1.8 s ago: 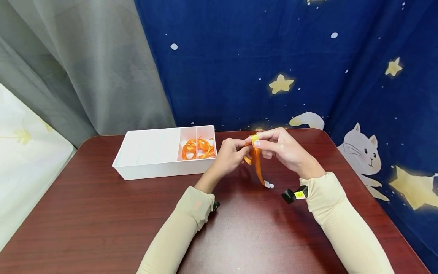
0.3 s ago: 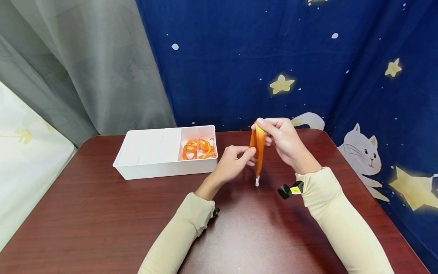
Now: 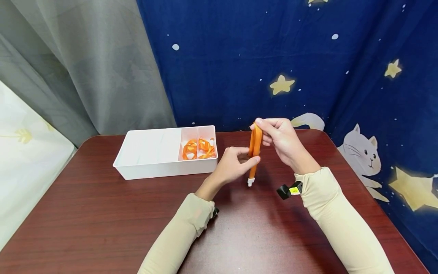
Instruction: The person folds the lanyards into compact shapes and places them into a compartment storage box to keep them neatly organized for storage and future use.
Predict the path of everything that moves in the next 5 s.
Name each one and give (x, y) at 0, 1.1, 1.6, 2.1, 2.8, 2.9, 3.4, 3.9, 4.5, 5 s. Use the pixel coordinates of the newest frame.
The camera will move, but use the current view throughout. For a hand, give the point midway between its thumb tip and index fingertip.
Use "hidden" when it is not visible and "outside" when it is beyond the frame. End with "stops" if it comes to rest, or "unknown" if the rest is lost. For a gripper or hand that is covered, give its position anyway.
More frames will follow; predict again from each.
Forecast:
orange lanyard with white clip: (255, 150) (253, 152) (253, 152) (246, 154) (242, 151) (242, 151) (239, 144) (237, 143) (241, 140) (243, 144)
left hand: (256, 157) (255, 159) (254, 161) (248, 156) (240, 146) (239, 144) (233, 135) (232, 132) (235, 128) (240, 131)
right hand: (250, 125) (249, 126) (248, 128) (246, 132) (250, 142) (251, 143) (253, 147) (249, 152) (252, 148) (248, 156)

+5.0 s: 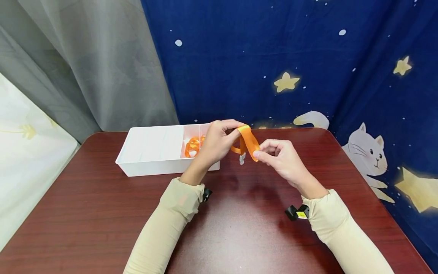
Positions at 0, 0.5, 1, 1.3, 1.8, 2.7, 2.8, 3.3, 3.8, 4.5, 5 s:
orange lanyard with white clip: (246, 142) (250, 151) (251, 152) (249, 153) (245, 154) (244, 154) (244, 154) (246, 153) (251, 153) (253, 152) (253, 149)
left hand: (243, 129) (252, 139) (254, 142) (253, 142) (249, 139) (243, 136) (243, 135) (242, 137) (243, 140) (243, 144) (244, 147)
right hand: (251, 154) (244, 156) (241, 165) (238, 168) (235, 169) (235, 165) (235, 164) (237, 165) (241, 159) (245, 158) (244, 152)

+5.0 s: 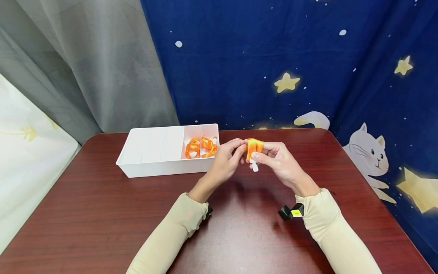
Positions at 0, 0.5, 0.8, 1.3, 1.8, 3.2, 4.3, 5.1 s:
orange lanyard with white clip: (254, 150) (255, 148) (254, 148) (251, 151) (247, 152) (232, 143) (188, 134) (169, 137)
left hand: (245, 147) (246, 152) (246, 152) (244, 156) (246, 155) (228, 145) (185, 134) (165, 136)
right hand: (244, 153) (246, 148) (245, 149) (242, 157) (238, 156) (240, 146) (219, 143) (214, 148)

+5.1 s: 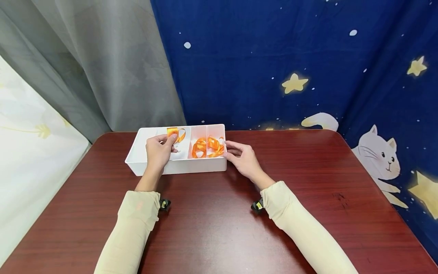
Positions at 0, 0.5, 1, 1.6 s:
orange lanyard with white clip: (176, 137) (176, 140) (182, 144) (181, 147)
left hand: (173, 136) (172, 141) (178, 145) (178, 144)

